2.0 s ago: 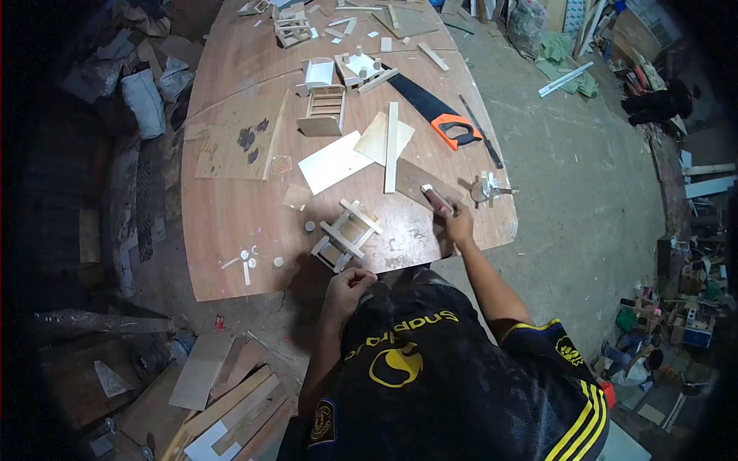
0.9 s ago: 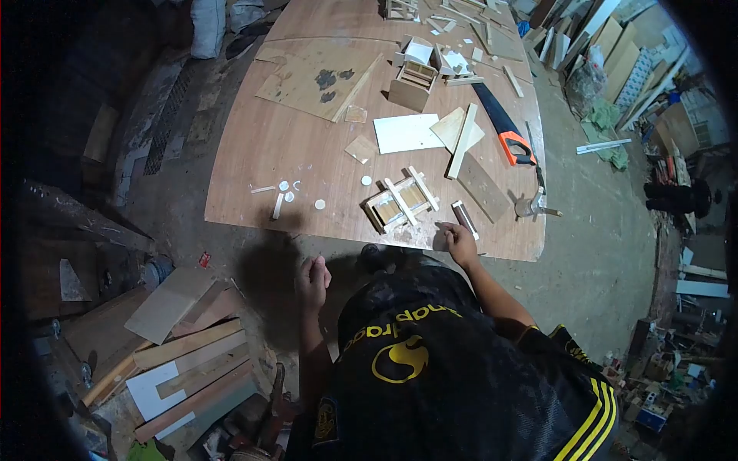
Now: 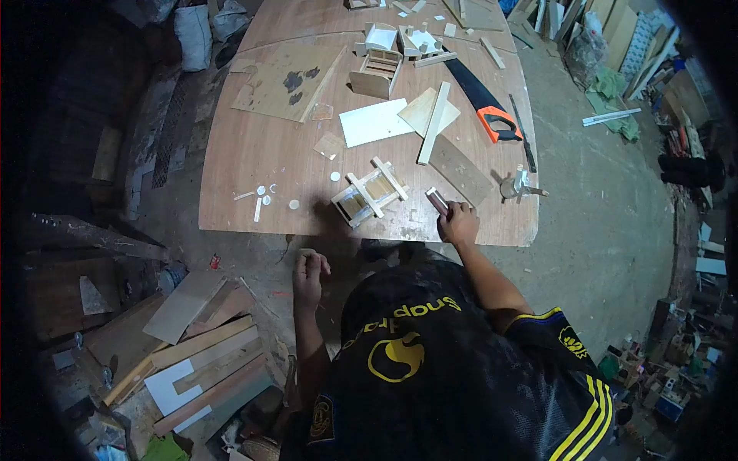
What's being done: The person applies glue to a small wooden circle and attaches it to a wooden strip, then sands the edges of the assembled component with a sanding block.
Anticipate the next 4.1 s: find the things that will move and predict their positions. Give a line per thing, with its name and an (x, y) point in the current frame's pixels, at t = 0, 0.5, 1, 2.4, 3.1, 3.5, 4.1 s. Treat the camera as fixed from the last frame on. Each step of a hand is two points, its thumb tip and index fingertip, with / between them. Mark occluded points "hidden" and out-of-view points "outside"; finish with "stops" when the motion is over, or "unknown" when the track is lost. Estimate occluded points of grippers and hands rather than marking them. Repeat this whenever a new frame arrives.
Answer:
small round wooden disc: (294, 204) (294, 204) (294, 204) (263, 183) (332, 164) (433, 179) (503, 166)
dark red sanding block: (439, 204) (460, 180) stops
left hand: (315, 253)/(321, 260) (342, 267)/(344, 271) (325, 263)/(339, 274) (250, 185)/(265, 177) (320, 166)/(335, 157) (428, 181)/(432, 171) (501, 174)/(497, 159)
right hand: (444, 217)/(449, 203) (459, 190)/(467, 167) (454, 195)/(450, 180) (403, 199)/(401, 193) (523, 219)/(531, 217) (515, 202)/(509, 208) (539, 192)/(542, 176)

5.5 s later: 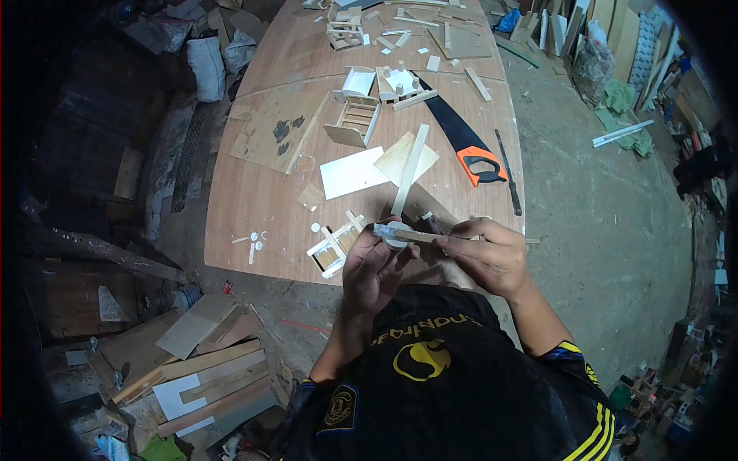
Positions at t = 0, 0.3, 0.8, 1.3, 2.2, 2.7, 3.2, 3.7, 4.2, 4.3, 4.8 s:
small round wooden disc: (395, 235) (395, 236) (392, 233) (378, 229) (390, 230) (380, 229) (378, 231) (386, 244) (355, 257) (346, 261) (324, 261)
thin wooden glue stick: (413, 235) (428, 229) (420, 239) (420, 225) (415, 229) (418, 226) (455, 210) (529, 243) (506, 229) (502, 230) (495, 226)
left hand: (377, 247)/(396, 217) (377, 249)/(395, 217) (380, 252)/(381, 214) (375, 251)/(359, 217) (385, 252)/(374, 217) (380, 252)/(363, 221) (372, 254)/(362, 221) (382, 255)/(379, 234) (352, 268)/(351, 248) (341, 271)/(341, 253) (321, 271)/(318, 253)
right hand: (453, 253)/(445, 240) (467, 245)/(463, 234) (460, 253)/(456, 239) (453, 244)/(449, 232) (453, 242)/(445, 231) (457, 242)/(450, 229) (485, 233)/(485, 221) (539, 254)/(539, 247) (510, 227)/(510, 224) (506, 225)/(508, 222) (513, 213)/(515, 201)

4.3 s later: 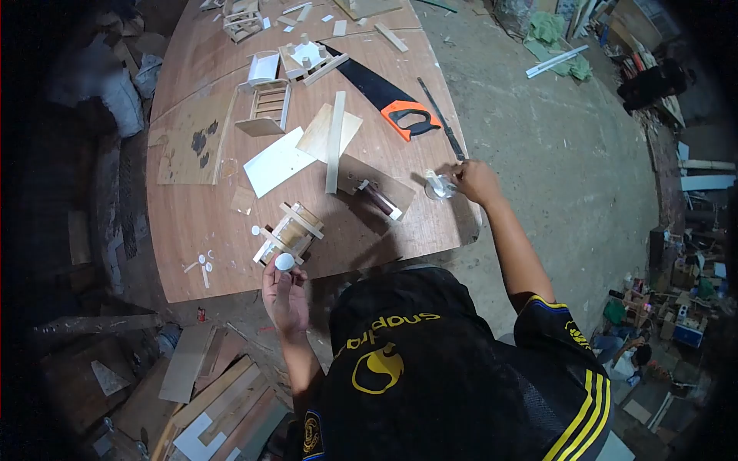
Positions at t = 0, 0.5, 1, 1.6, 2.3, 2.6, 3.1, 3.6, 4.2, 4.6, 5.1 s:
small round wooden disc: (285, 262) (264, 268) (259, 277) (286, 277) (332, 242) stops
left hand: (283, 275)/(279, 254) (264, 280)/(256, 261) (260, 293)/(248, 268) (285, 291)/(277, 267) (284, 208)/(280, 198) (292, 209)/(282, 194) (304, 222)/(291, 183) stops
right hand: (450, 174)/(451, 170) (452, 160)/(453, 147) (270, 288)/(265, 263) (290, 284)/(292, 266) (334, 244)/(335, 241) (332, 244)/(333, 239) (331, 243)/(332, 240) (329, 242)/(331, 240) stops

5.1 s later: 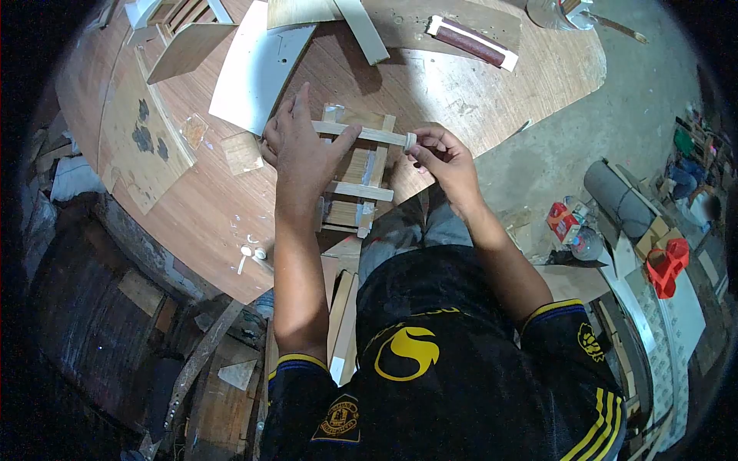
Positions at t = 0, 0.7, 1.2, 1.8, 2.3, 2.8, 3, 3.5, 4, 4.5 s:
left hand: (358, 132)/(303, 89) (356, 132)/(304, 89) (357, 133)/(305, 88) (358, 132)/(306, 88) (357, 131)/(303, 87) (298, 119)/(294, 113) (300, 119)/(296, 113) (303, 121)/(301, 114) (279, 133)/(275, 124) (242, 244)/(243, 232)
right hand: (411, 151)/(413, 136) (410, 151)/(412, 135) (410, 150)/(412, 134) (411, 150)/(412, 135) (413, 148)/(413, 131) (443, 129)/(422, 126) (445, 129)/(424, 127) unknown

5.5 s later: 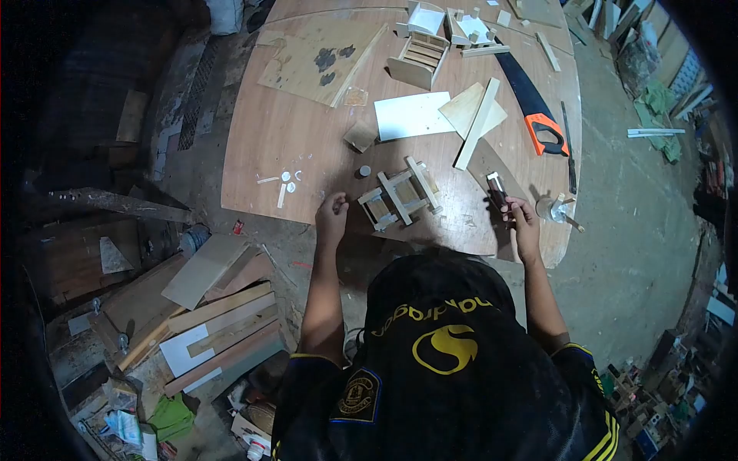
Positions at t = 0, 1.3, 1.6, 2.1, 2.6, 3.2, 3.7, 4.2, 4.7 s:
small round wooden disc: (364, 171) (412, 201) (487, 229) (505, 224) (460, 218) (457, 209) (497, 215) (499, 229) (495, 230)
thin wooden glue stick: (564, 204) (564, 204) (564, 204) (564, 204) (568, 204) (607, 177) (526, 214) (517, 226) (522, 210)
left hand: (348, 204)/(342, 194) (409, 210)/(412, 187) (483, 240)/(491, 215) (516, 242)/(510, 215) (468, 235)/(457, 209) (464, 222)/(452, 199) (498, 237)/(493, 203) (498, 252)/(497, 217) (493, 258)/(491, 214)
right hand: (513, 204)/(506, 199) (505, 224)/(504, 207) (498, 242)/(496, 219) (525, 239)/(522, 214) (572, 207)/(569, 193) (627, 187)/(626, 181) (567, 226)/(568, 216) (555, 234)/(554, 226) (558, 214)/(547, 210)

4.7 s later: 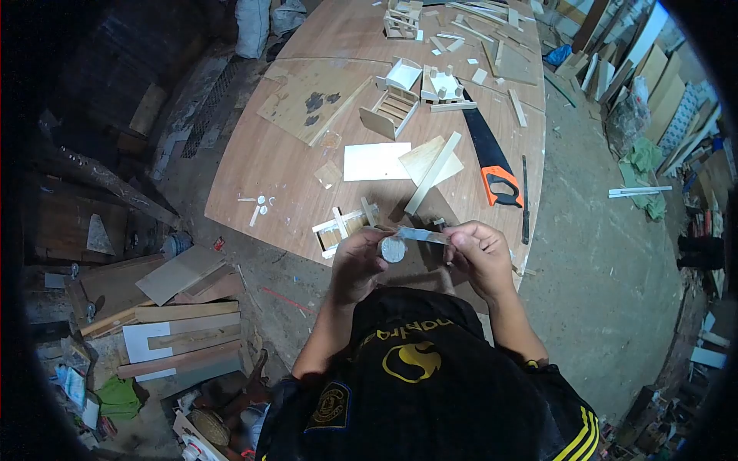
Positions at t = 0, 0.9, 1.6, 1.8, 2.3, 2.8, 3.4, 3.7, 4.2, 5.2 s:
small round wooden disc: (392, 249) (384, 247) (378, 247) (386, 248) (387, 251) (385, 252) (377, 248) (378, 251) (387, 252) (310, 237)
thin wooden glue stick: (426, 236) (415, 232) (427, 244) (413, 249) (413, 244) (417, 233) (409, 233) (405, 237) (412, 254) (511, 253)
left hand: (377, 267)/(389, 234) (383, 269)/(375, 230) (374, 271)/(374, 232) (383, 272)/(383, 234) (375, 270)/(385, 237) (370, 268)/(381, 239) (378, 271)/(367, 232) (378, 273)/(366, 233) (389, 277)/(378, 239) (306, 244)/(306, 231)
right hand: (455, 238)/(444, 235) (448, 227)/(437, 226) (455, 234)/(444, 234) (442, 235)/(432, 237) (446, 231)/(435, 231) (447, 225)/(436, 226) (441, 226)/(431, 225) (434, 231)/(424, 233) (443, 248)/(432, 247) (516, 248)/(518, 246)

